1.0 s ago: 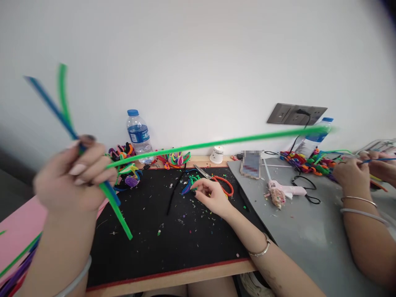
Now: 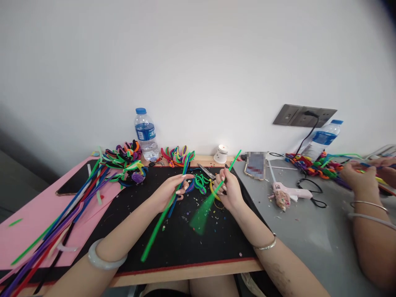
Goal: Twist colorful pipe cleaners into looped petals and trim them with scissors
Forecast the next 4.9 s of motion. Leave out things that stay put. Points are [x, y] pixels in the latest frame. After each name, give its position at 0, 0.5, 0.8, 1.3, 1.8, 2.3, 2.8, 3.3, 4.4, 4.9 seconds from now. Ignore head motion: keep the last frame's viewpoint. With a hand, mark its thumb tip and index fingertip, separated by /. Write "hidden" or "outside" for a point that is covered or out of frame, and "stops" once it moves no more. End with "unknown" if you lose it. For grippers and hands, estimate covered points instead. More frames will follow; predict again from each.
green pipe cleaner: [168, 206] [174, 211] [174, 209] [172, 208] [180, 209] [175, 202] [173, 200] [180, 210] stops
green pipe cleaner: [218, 188] [200, 201] [196, 197] [199, 192] [215, 195] [214, 192] [213, 193] [198, 199] [185, 208] [184, 208]
blue pipe cleaner: [181, 183] [186, 188] [186, 187] [184, 188] [189, 189] [188, 181] [183, 179] [179, 174] stops
left hand: [187, 176]/[194, 176] [194, 184]/[199, 183] [193, 183]/[198, 180] [190, 180]/[195, 180] [191, 181]/[195, 184] [183, 176]/[182, 168] [185, 177]/[182, 174] [196, 185]/[200, 183] [197, 189]/[199, 197] [196, 187]/[195, 196]
right hand: [226, 167]/[226, 179] [198, 189]/[202, 187] [201, 184]/[203, 185] [206, 179]/[208, 185] [214, 174]/[217, 182] [212, 174]/[210, 179] [210, 176]/[209, 180] [203, 184]/[202, 189] [209, 176]/[210, 184] [212, 179]/[209, 173]

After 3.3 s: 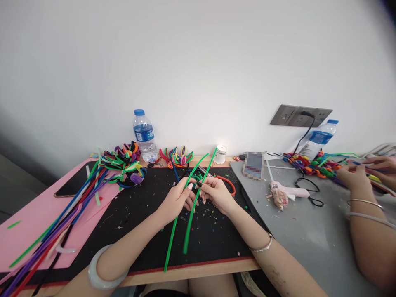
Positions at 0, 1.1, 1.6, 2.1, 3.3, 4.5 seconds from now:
green pipe cleaner: [196, 199] [183, 208] stops
left hand: [193, 185]/[197, 183] [195, 189]/[197, 197] [194, 188]/[193, 196] [194, 188]/[191, 197] [193, 187]/[193, 193] [195, 190]/[197, 198]
right hand: [200, 184]/[200, 189] [206, 176]/[207, 184] [210, 179]/[207, 173] [206, 180]/[208, 183] [212, 180]/[212, 173] [207, 178]/[208, 181]

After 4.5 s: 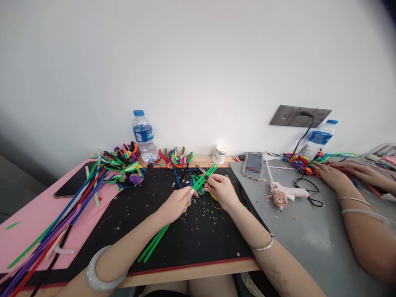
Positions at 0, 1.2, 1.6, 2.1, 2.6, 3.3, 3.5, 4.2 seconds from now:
green pipe cleaner: [178, 210] [180, 211] [182, 199] [184, 206] [184, 206] [184, 207] [184, 208] [189, 196]
green pipe cleaner: [181, 210] [182, 212] [185, 199] [188, 204] [188, 204] [187, 207] [186, 208] [190, 197]
left hand: [194, 190]/[197, 198] [196, 196]/[190, 202] [186, 179]/[185, 190] [186, 181]/[182, 186] [187, 186]/[183, 187] [185, 180]/[182, 183] [181, 176]/[183, 176] [181, 176]/[190, 175]
right hand: [207, 178]/[207, 181] [210, 174]/[208, 174] [201, 190]/[192, 188] [190, 208]/[192, 200] [189, 212]/[192, 209] [188, 210]/[189, 206] [185, 209]/[184, 206] [191, 198]/[193, 207]

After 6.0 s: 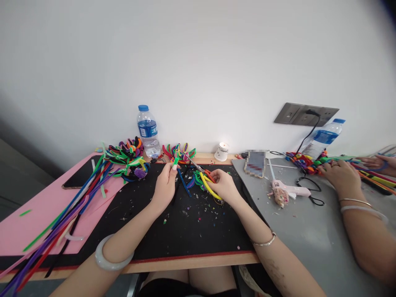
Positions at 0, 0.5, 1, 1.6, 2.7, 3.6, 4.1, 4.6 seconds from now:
scissors with red and yellow handles: [207, 179] [203, 185] [205, 186] [208, 185] [216, 170] [215, 172] [218, 174] [218, 174]
green pipe cleaner: hidden [173, 162] [178, 164] [185, 167] [178, 164] [190, 189] [195, 192] [185, 185]
green pipe cleaner: hidden [175, 162] [179, 164] [186, 167] [179, 164] [192, 190] [197, 193] [203, 186]
right hand: [208, 182]/[211, 179] [208, 191]/[205, 201] [207, 191]/[206, 202] [213, 183]/[209, 201] [212, 172]/[218, 182] [213, 173]/[211, 180] [198, 191]/[200, 196] [203, 181]/[206, 189]

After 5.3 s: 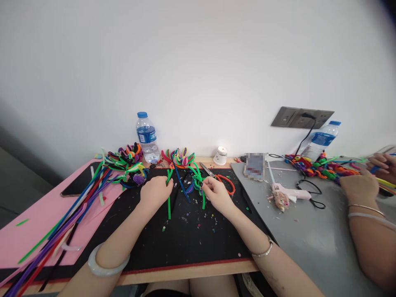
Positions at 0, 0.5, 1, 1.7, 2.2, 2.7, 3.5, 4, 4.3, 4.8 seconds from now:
green pipe cleaner: [202, 186] [199, 183] [193, 189] [197, 187] [194, 182] [195, 188] stops
left hand: [173, 181]/[166, 189] [187, 180]/[189, 181] [189, 182]/[192, 186] [180, 174]/[184, 176] [176, 173]/[180, 175] [182, 175]/[186, 176] [193, 186]/[191, 191] [195, 191]/[193, 195] [196, 192]/[194, 197] [197, 195]/[198, 183]
right hand: [203, 185]/[205, 190] [202, 188]/[204, 191] [198, 196]/[202, 198] [205, 183]/[205, 187] [202, 185]/[203, 192] [203, 182]/[205, 187] [200, 187]/[201, 189] [198, 189]/[200, 191] [198, 189]/[199, 190] [207, 180]/[211, 185]

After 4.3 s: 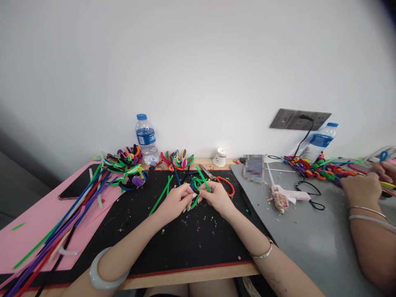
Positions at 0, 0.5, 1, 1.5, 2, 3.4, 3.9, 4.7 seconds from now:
green pipe cleaner: [199, 190] [198, 189] [199, 188] [199, 187] [198, 188] [194, 184] [192, 183] [193, 187]
left hand: [196, 195]/[193, 199] [196, 197]/[198, 185] [191, 190]/[193, 186] [190, 187]/[192, 183] [190, 187]/[190, 186] [187, 181]/[186, 186] [186, 181]/[188, 183] [187, 182]/[193, 190]
right hand: [197, 191]/[199, 192] [206, 181]/[211, 187] [206, 183]/[210, 189] [204, 183]/[208, 189] [201, 186]/[204, 193] [197, 190]/[195, 199] [201, 187]/[198, 197] [199, 190]/[197, 200]

